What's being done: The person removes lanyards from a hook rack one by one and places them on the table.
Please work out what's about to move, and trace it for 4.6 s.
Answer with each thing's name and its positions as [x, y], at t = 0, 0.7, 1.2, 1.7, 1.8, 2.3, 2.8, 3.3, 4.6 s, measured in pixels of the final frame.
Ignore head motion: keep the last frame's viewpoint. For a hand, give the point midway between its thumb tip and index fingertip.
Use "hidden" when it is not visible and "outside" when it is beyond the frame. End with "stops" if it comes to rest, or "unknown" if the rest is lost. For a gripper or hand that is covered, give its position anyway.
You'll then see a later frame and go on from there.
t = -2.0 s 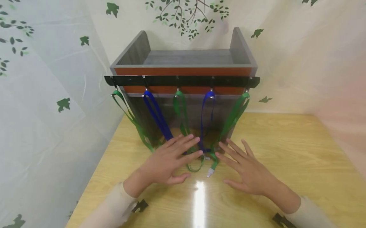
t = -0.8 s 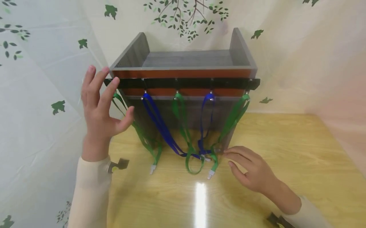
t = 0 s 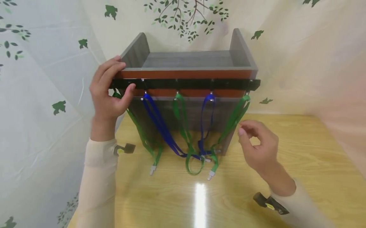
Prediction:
green lanyard: [230, 125] [230, 125] [230, 125] [229, 127] [229, 127] [232, 129] [235, 130] [243, 124] [300, 93]
right hand: [241, 126] [245, 108] [242, 108] [239, 108] [239, 108] [242, 110] [252, 107] [267, 102] [337, 69]

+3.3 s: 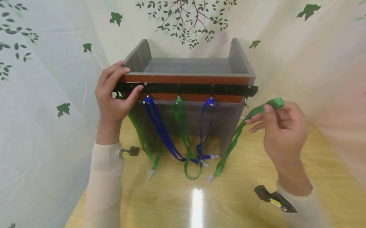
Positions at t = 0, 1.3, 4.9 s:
green lanyard: [241, 127] [292, 99] [293, 127]
right hand: [264, 107] [328, 77] [294, 131]

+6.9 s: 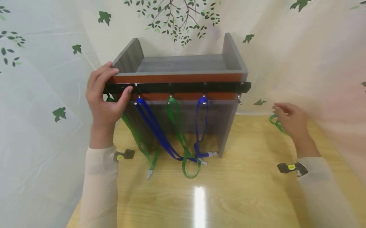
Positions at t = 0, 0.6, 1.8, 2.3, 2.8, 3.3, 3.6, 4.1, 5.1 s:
blue lanyard: [197, 129] [197, 129] [197, 129] [197, 129] [207, 119] [213, 137] [216, 135] [241, 136] [269, 124]
right hand: [275, 106] [259, 113] [209, 127] [199, 132] [203, 123] [212, 119] [224, 117] [243, 113] [263, 111]

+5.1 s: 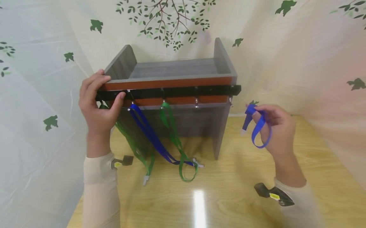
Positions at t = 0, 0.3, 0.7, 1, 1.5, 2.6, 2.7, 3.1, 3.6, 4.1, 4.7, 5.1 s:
blue lanyard: [257, 124] [258, 121] [258, 119] [253, 117] [254, 114] [251, 126] [248, 126] [245, 127] [247, 124] [246, 124] [244, 125] [248, 124]
right hand: [253, 112] [254, 110] [255, 107] [251, 107] [252, 104] [254, 122] [253, 122] [252, 122] [252, 131] [252, 126] [249, 120] [242, 117]

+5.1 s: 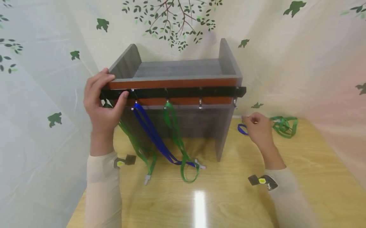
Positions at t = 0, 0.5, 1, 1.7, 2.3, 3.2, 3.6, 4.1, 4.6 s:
green lanyard: [178, 141] [178, 141] [178, 141] [178, 141] [178, 141] [178, 141] [178, 141] [173, 123] [181, 139]
right hand: [246, 120] [242, 122] [239, 130] [216, 135] [200, 139] [183, 144] [174, 145] [174, 140] [184, 134]

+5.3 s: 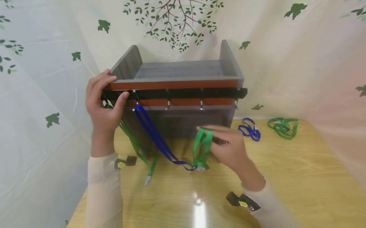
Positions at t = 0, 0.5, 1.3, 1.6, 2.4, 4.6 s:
green lanyard: [202, 147] [214, 151] [238, 153] [260, 147] [322, 126] hidden
right hand: [202, 137] [212, 140] [230, 147] [253, 147] [327, 123] unknown

